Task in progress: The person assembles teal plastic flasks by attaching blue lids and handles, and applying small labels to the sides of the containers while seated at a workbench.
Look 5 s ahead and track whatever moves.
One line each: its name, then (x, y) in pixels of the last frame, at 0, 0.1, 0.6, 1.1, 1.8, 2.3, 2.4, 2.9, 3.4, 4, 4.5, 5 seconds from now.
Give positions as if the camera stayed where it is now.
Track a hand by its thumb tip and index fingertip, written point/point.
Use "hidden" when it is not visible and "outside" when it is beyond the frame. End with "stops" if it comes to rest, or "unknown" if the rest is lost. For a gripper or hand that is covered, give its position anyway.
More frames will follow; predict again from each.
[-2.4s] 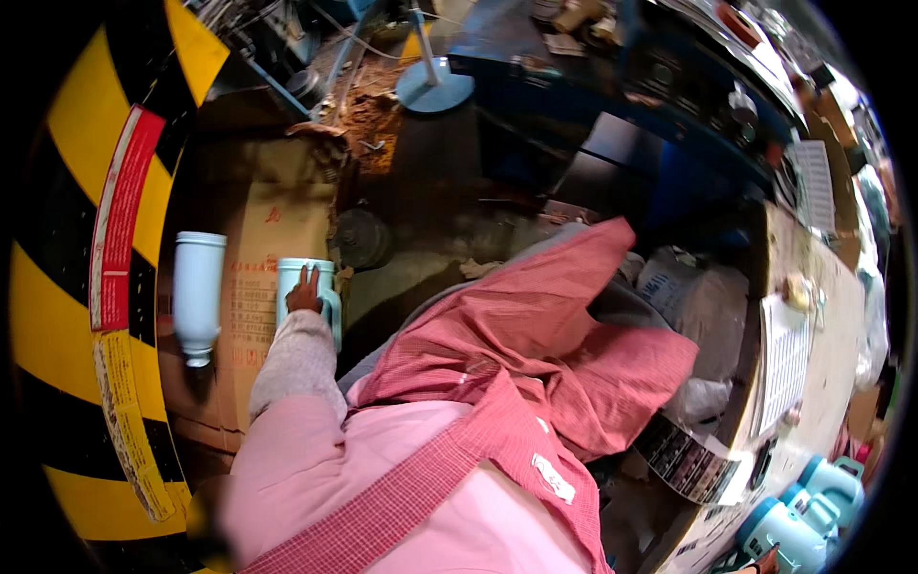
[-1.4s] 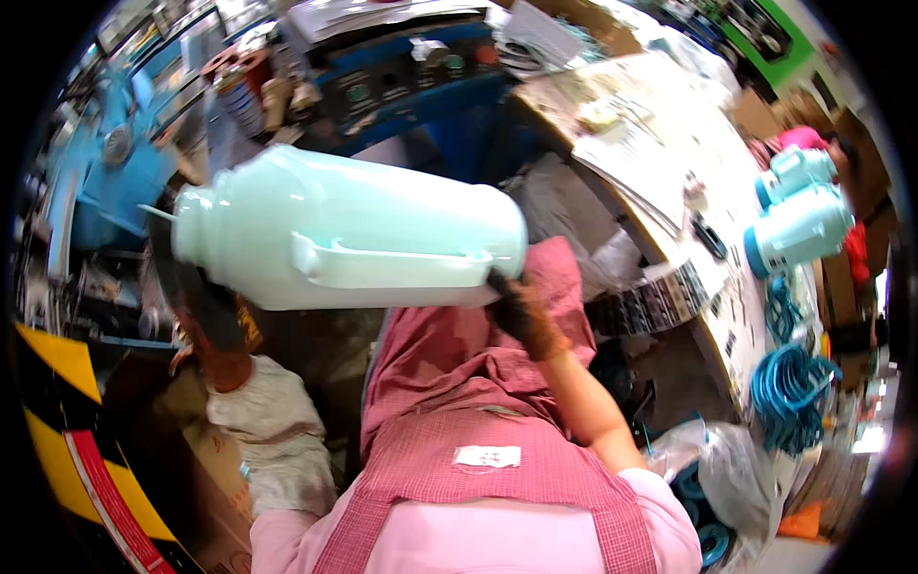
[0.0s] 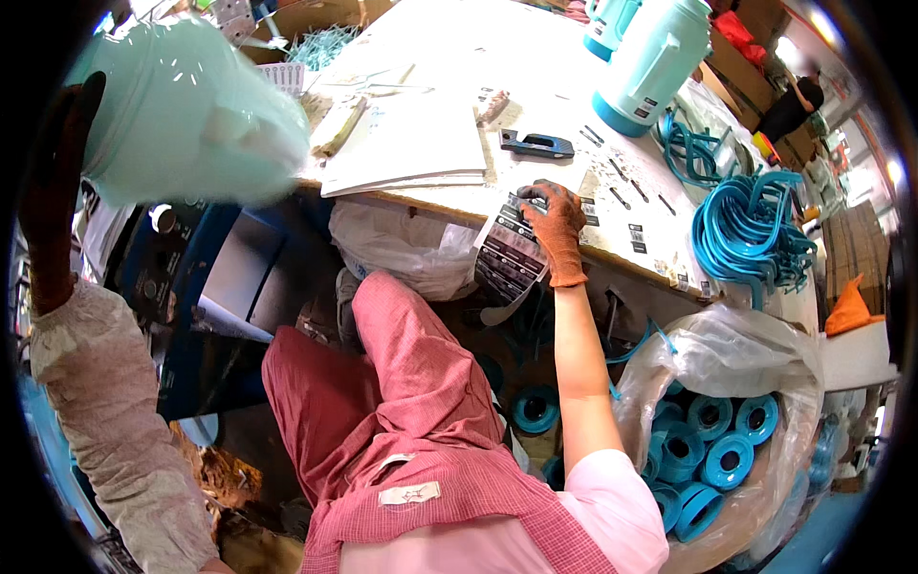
plain teal flask body: (186, 118) (211, 238) (316, 398) (322, 388) (258, 345) (336, 356) (339, 358) (337, 368) (336, 367) (276, 344) (347, 353) (347, 353)
white sealing ring: hidden hidden hidden hidden hidden (457, 297) (425, 327) hidden hidden hidden hidden hidden
black product label: hidden hidden (385, 452) (379, 437) (334, 403) hidden hidden hidden hidden hidden hidden hidden
small knife with wrapped grip: (492, 108) (492, 108) (492, 108) (492, 108) (492, 108) (492, 108) (492, 108) (492, 108) (492, 108) (492, 108) (430, 106) (394, 171)
left hand: (88, 128)/(95, 91) (94, 162)/(102, 135) (217, 316)/(227, 319) (226, 317)/(236, 311) (146, 299)/(175, 271) (389, 410)/(322, 302) (402, 406)/(330, 301) (414, 422)/(354, 336) (400, 435)/(366, 364) (214, 325)/(194, 296) (371, 210)/(370, 164) (398, 222)/(392, 163)
right hand: (521, 208)/(531, 191) (522, 205)/(532, 191) (387, 444)/(363, 417) (384, 429)/(355, 397) (431, 230)/(432, 223) (463, 299)/(441, 292) (435, 348)/(407, 304) (411, 398)/(384, 384) (401, 402)/(383, 394) (510, 117)/(488, 96) (433, 126)/(431, 104) (420, 133)/(413, 110)

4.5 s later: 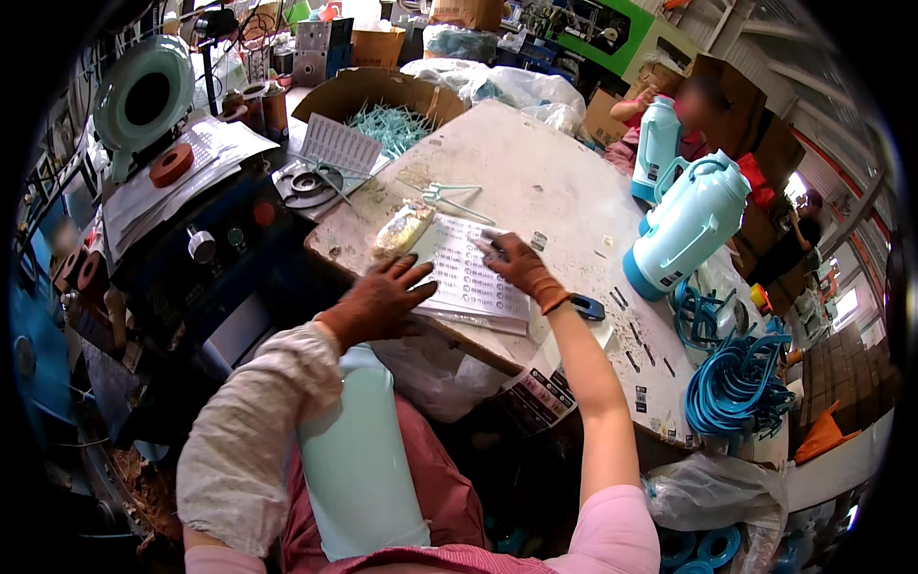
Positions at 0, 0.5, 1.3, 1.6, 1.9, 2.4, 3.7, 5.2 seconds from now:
plain teal flask body: (359, 459) (359, 459) (343, 450) (340, 450) (344, 451) (378, 469) (130, 90) (121, 147)
teal flask with pink print: (143, 96) (143, 96) (143, 96) (143, 96) (143, 96) (143, 96) (143, 96) (316, 482)
small knife with wrapped grip: (491, 240) (450, 301) (349, 457) (368, 461) hidden hidden hidden (527, 316)
left hand: (415, 327)/(427, 283) (434, 344)/(442, 285) (316, 513)/(295, 416) (314, 518)/(305, 429) (314, 509)/(339, 445) (363, 480)/(389, 436) (286, 302)/(289, 279) (273, 349)/(272, 306)
right hand: (486, 258)/(488, 234) (470, 259)/(468, 232) (383, 491)/(351, 462) (377, 489)/(351, 458) (452, 422)/(427, 393) (349, 346)/(341, 326) (159, 136)/(135, 92) (741, 470)/(766, 452)

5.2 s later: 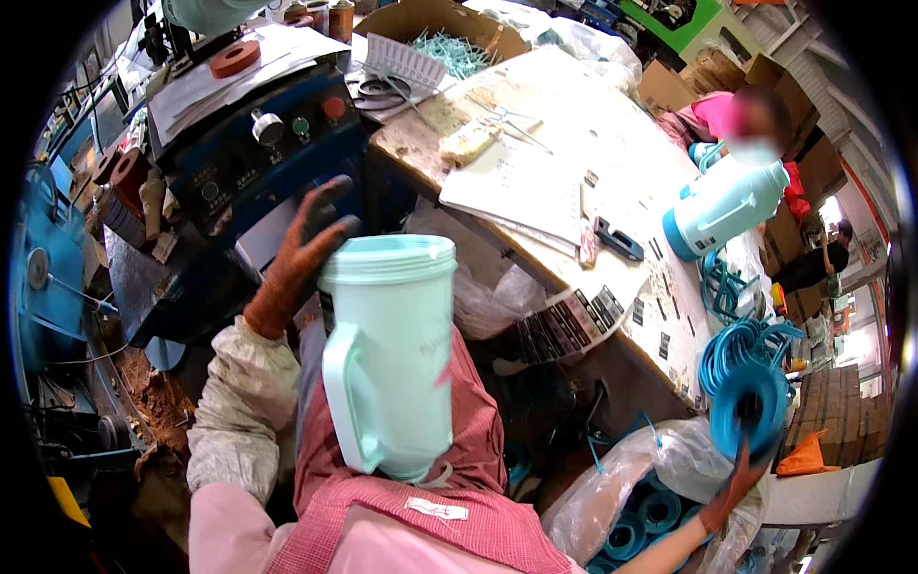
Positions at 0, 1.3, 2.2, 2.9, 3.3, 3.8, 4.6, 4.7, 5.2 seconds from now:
teal flask with pink print: (392, 356) (327, 266) (371, 300) (386, 318) (389, 299) (380, 311) (388, 323) (385, 335) (403, 345)
blue screw-on lid: (749, 410) (387, 208) (432, 248) (395, 229) (441, 179) (407, 222) (418, 241) (414, 250) (404, 222)
left hand: (349, 224)/(348, 185) (326, 261)/(345, 167) (373, 327)/(382, 189) (333, 226)/(357, 174) (315, 252)/(331, 141) (341, 297)/(362, 159) (362, 327)/(366, 190) (377, 327)/(377, 201) (362, 284)/(350, 204)
right hand: (742, 448)/(766, 440) (452, 179)/(439, 165) (449, 306)/(483, 185) (467, 238)/(453, 196) (510, 172)/(494, 174) (472, 200)/(462, 190) (431, 315)/(469, 178) (425, 315)/(466, 190) (439, 225)/(443, 188)

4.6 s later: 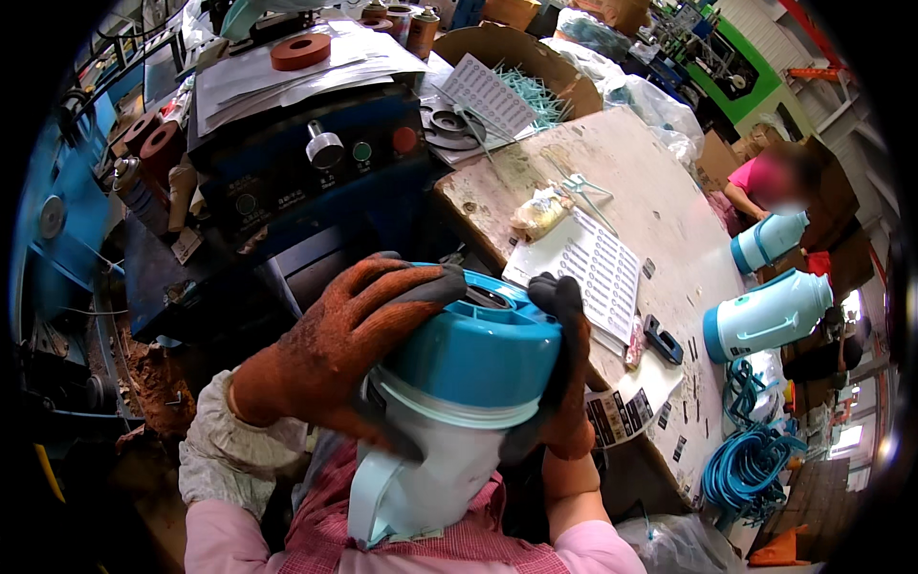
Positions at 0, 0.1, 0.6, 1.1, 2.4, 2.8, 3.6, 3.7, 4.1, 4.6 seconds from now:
teal flask with pink print: (438, 445) (432, 456) (447, 462) (522, 476) (436, 559) (436, 559) (427, 563) (432, 558) (418, 477) (421, 511)
blue screw-on lid: (473, 337) (467, 346) (464, 317) (538, 320) (465, 448) (465, 448) (384, 447) hidden hidden hidden
blue carry handle: hidden hidden hidden hidden (602, 238) (471, 269) (451, 326) (434, 307) (559, 263) (409, 471)
white sealing ring: hidden hidden hidden hidden (457, 555) (457, 555) (457, 555) (457, 555) (457, 555) (529, 499)
left hand: (408, 444)/(440, 298) (426, 449)/(452, 317) (405, 376)/(411, 297) (503, 436)/(526, 436) (613, 444)/(644, 431) (377, 534)/(380, 467) (365, 543)/(374, 518) (357, 524)/(371, 502) (334, 400)/(318, 379) (410, 516)/(353, 424)
right hand: (483, 439)/(553, 297) (475, 434)/(551, 315) (504, 334)/(515, 290) (528, 310)/(552, 266) (701, 499)/(746, 456) (561, 517)/(628, 460) (528, 507)/(492, 461) (546, 493)/(497, 454) (517, 524)/(509, 509) (534, 523)/(521, 515)

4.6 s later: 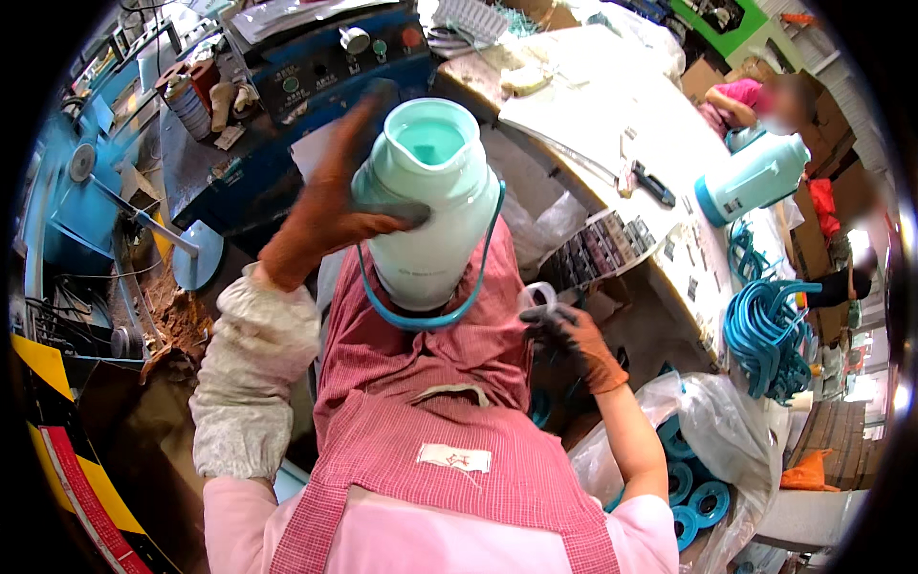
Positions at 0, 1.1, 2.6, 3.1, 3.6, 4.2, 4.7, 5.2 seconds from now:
teal flask with pink print: (426, 201) (458, 254) (753, 157) stops
plain teal flask body: hidden hidden hidden (269, 479) (267, 484) (402, 219) (441, 248) (395, 266)
blue carry handle: (426, 321) (384, 289) (736, 127) stops
black product label: hidden hidden hidden hidden hidden (547, 310) (470, 328) (448, 327)
left hand: (418, 223)/(381, 103) (538, 312)/(533, 208) (434, 212)/(444, 197) (224, 447)/(217, 451) (284, 456)/(267, 459) (382, 222)/(390, 216) (439, 259)/(455, 259) (400, 139)/(406, 141)
right hand: (546, 322)/(532, 320) (529, 290)/(512, 266) (679, 223)/(698, 214) (676, 258)/(674, 241) (584, 203)/(571, 191) (548, 303)/(548, 280) (477, 327)/(484, 285) (446, 329)/(462, 284)

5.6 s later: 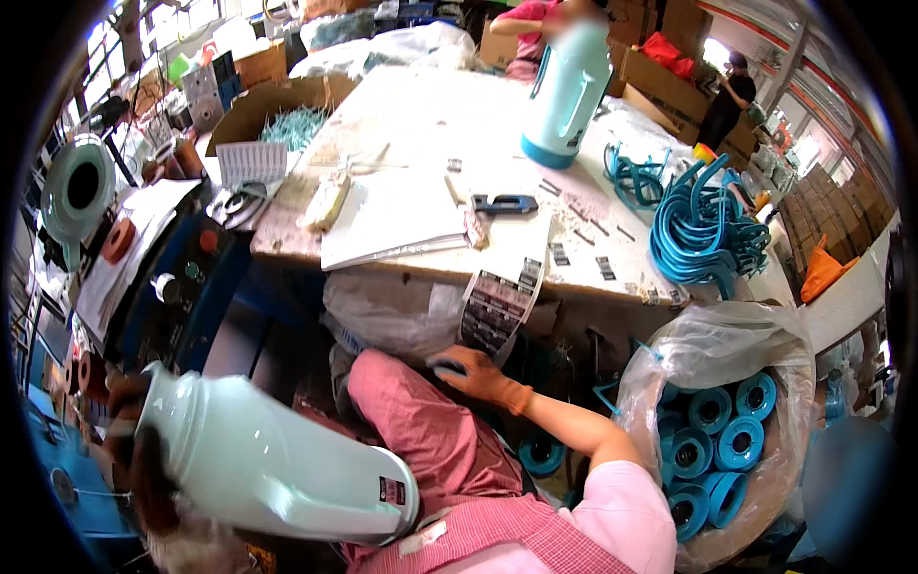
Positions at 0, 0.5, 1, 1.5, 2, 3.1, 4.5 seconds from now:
plain teal flask body: (275, 459) (272, 427) (175, 179) (260, 406) (347, 418) (342, 446) (358, 464)
white sealing ring: hidden hidden hidden (382, 311) (416, 362) hidden hidden
black product label: (392, 491) (381, 464) hidden hidden hidden hidden hidden
left hand: (155, 424)/(163, 410) (208, 426)/(186, 397) (116, 240)/(98, 227) (251, 395)/(188, 336) (380, 429)/(321, 342) (417, 461)/(368, 375) (457, 513)/(452, 447)
right hand: (440, 372)/(434, 356) (400, 319)/(405, 309) (402, 310)/(401, 305) (402, 328)/(388, 303) (420, 408)/(409, 393) (402, 427)/(377, 421) (481, 494)/(463, 485)

